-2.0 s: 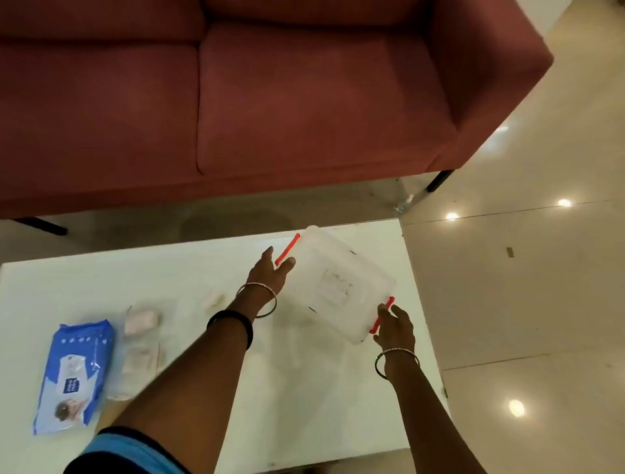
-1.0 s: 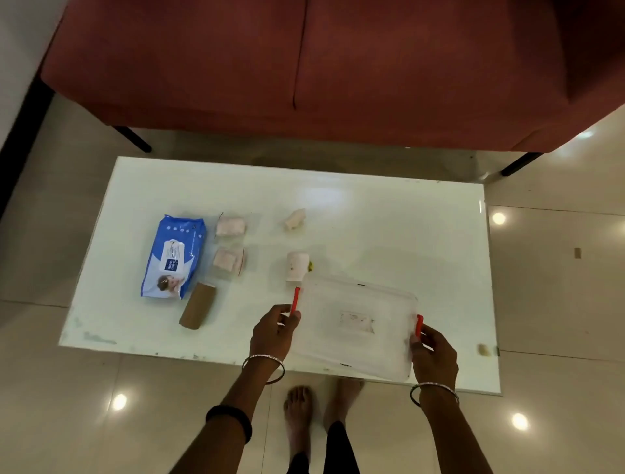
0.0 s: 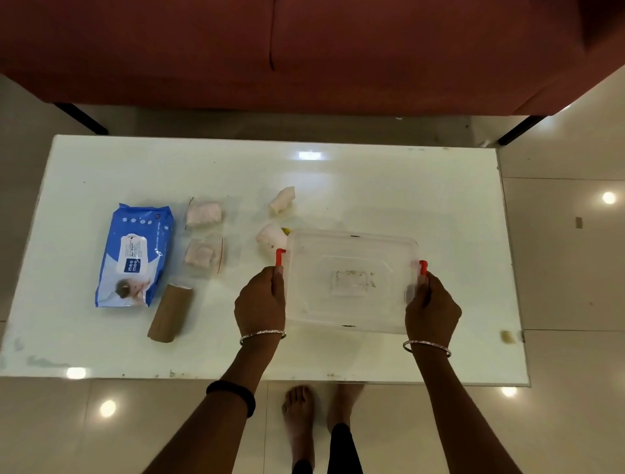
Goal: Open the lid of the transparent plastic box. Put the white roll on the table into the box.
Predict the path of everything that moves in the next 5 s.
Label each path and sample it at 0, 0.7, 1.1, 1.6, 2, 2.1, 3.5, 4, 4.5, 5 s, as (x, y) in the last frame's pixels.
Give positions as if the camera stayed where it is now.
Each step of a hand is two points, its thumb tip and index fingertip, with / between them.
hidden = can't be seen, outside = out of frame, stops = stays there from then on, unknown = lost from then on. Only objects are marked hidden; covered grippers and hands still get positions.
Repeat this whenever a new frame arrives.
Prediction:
transparent plastic lid: (352, 281) (353, 284) (353, 284) (354, 283) (351, 282) (348, 278) (430, 291) (475, 208) (442, 213) (442, 213)
left hand: (274, 269)/(277, 283) (332, 290)/(296, 255) (305, 285)/(276, 261) (276, 279)/(282, 276) (281, 293)/(288, 289) (279, 292)/(286, 286) (269, 288)/(270, 280) (276, 270)/(275, 265) (283, 258)/(282, 253) (261, 238)/(258, 245)
right hand: (429, 280)/(424, 271) (430, 286)/(414, 291) (433, 283)/(426, 282) (412, 286)/(427, 271) (289, 303)/(280, 255) (283, 299)/(278, 251) (392, 279)/(408, 259) (505, 248)/(517, 254) (482, 285)/(469, 276) (408, 215)/(399, 207)

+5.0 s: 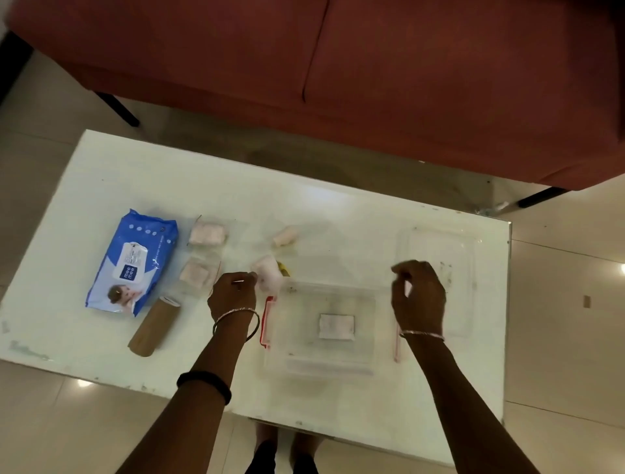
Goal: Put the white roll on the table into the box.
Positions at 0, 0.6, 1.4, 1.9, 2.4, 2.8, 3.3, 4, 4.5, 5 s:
small white roll: (285, 237) (286, 235) (337, 271) (301, 303) (291, 300) stops
large white roll with yellow wrapper: (269, 272) (264, 267) (251, 269) (233, 290) (248, 305) (309, 327) (321, 309) (308, 302) stops
left hand: (253, 274)/(250, 279) (275, 265)/(260, 274) (264, 276)/(265, 255) (248, 296)/(242, 273) (257, 309)/(251, 290) (315, 336)/(310, 317) (273, 317)/(281, 308) (268, 311)/(268, 292) (197, 317)/(203, 309) (193, 274)/(173, 263)
right hand: (402, 283)/(394, 273) (274, 225)/(296, 240) (334, 276)/(335, 262) (290, 298)/(307, 301) (307, 302)/(324, 300) (305, 333)/(312, 321) (335, 316)/(338, 313) (300, 311)/(320, 302) (323, 311)/(322, 304) (210, 242)/(230, 230)

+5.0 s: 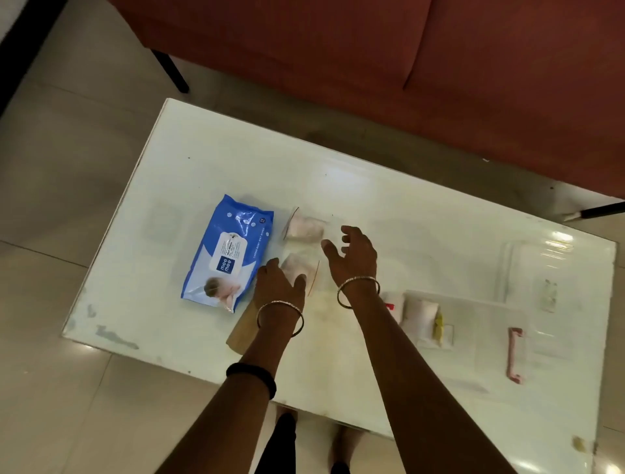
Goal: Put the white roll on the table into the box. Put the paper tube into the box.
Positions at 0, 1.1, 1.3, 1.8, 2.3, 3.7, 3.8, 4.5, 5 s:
gauze roll in clear zip bag: (307, 228) (437, 307) (467, 349) (476, 341) (449, 320) stops
gauze roll in clear zip bag: (300, 269) (378, 313) (403, 335) (436, 344) (428, 357) (472, 323) stops
brown paper tube: (244, 329) (244, 329) (244, 329) (244, 329) (244, 329) (244, 329) (244, 329) (244, 329) (255, 319)
left hand: (302, 274)/(275, 258) (381, 313)/(367, 303) (412, 344)/(396, 322) (444, 347)/(430, 331) (436, 351)/(426, 335) (432, 340)/(436, 327) (435, 343)/(436, 325) (315, 327)/(322, 318) (261, 335)/(245, 313)
right hand: (325, 241)/(341, 229) (427, 316)/(431, 312) (447, 360)/(465, 347) (467, 350)/(484, 342) (443, 324)/(456, 320) (485, 344)/(488, 330) (483, 341)/(498, 322) (398, 329)/(396, 324) (274, 325)/(286, 307)

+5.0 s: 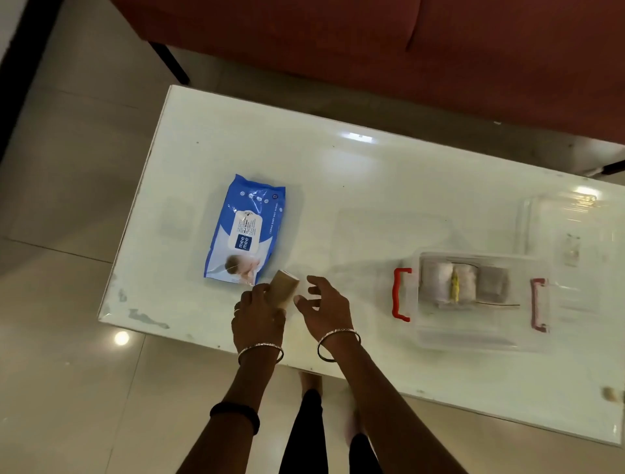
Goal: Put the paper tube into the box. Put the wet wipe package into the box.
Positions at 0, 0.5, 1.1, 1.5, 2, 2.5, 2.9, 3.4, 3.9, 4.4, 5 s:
brown paper tube: (277, 294) (320, 298) (470, 318) (437, 318) (440, 318) (440, 318) (440, 318) (440, 318) hidden hidden hidden
blue wet wipe package: (245, 232) (245, 232) (245, 232) (245, 232) (245, 232) (245, 232) (247, 232) (238, 248) (321, 260) (479, 304) (459, 299)
left hand: (284, 308)/(267, 289) (324, 316)/(314, 282) (420, 317)/(417, 300) (416, 322)/(418, 302) (414, 317)/(414, 305) (273, 283)/(261, 281) (239, 263)/(234, 273) (220, 261)/(217, 254) (285, 248)/(283, 233) (456, 289)/(439, 293) (446, 297)/(428, 277)
right hand: (296, 297)/(306, 279) (331, 290)/(343, 274) (486, 319)/(488, 315) (452, 309)/(467, 315) (476, 309)/(481, 312) (345, 252)/(344, 255) (272, 203)/(289, 172) (264, 220)/(281, 217) (372, 249)/(385, 248) (541, 300)/(535, 300) (512, 302)/(517, 296)

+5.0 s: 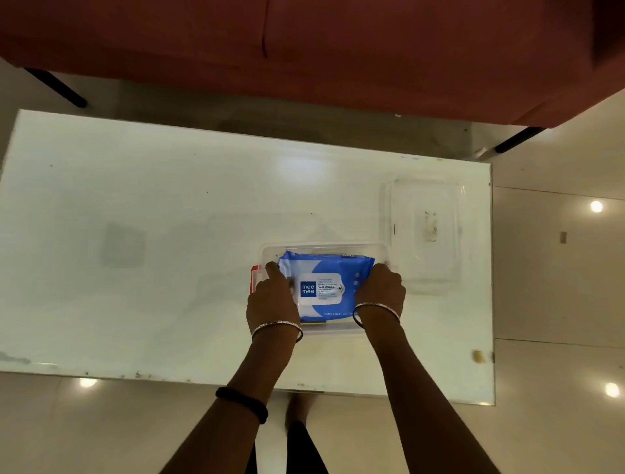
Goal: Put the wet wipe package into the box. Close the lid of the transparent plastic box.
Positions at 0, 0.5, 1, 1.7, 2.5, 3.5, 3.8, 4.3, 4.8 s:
transparent plastic lid: (428, 229) (428, 229) (428, 229) (429, 240) (369, 277) (329, 287) stops
left hand: (292, 287)/(277, 270) (304, 250)/(300, 242) (406, 193)/(397, 173) (419, 185)/(416, 172) (305, 292)/(298, 241) (262, 284)/(252, 265) (261, 284)/(257, 272) (262, 287)/(255, 274) (260, 287)/(249, 280)
right hand: (364, 283)/(371, 277) (399, 265)/(396, 267) (433, 285)/(431, 292) (445, 291)/(449, 293) (467, 299)/(465, 280) (389, 275)/(402, 271) (388, 273)/(396, 275) (377, 277)/(385, 279) (379, 277)/(378, 289)

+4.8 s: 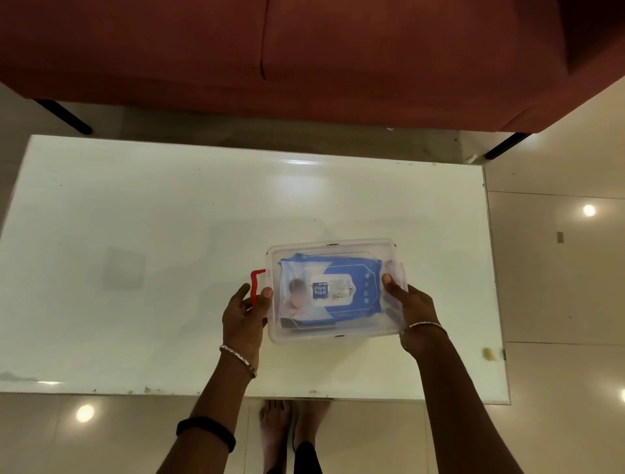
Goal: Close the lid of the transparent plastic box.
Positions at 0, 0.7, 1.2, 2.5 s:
transparent plastic box with red latches: (332, 292) (331, 290) (332, 293) (249, 258)
transparent plastic lid: (335, 290) (333, 290) (333, 290) (232, 248)
blue wet wipe package: (331, 290) (330, 290) (330, 291) (246, 255)
left hand: (268, 291)/(257, 286) (275, 293)/(259, 281) (274, 292)/(257, 275) (175, 252)/(168, 237)
right hand: (384, 276)/(383, 288) (385, 275)/(400, 274) (388, 276)/(406, 266) (292, 244)/(310, 234)

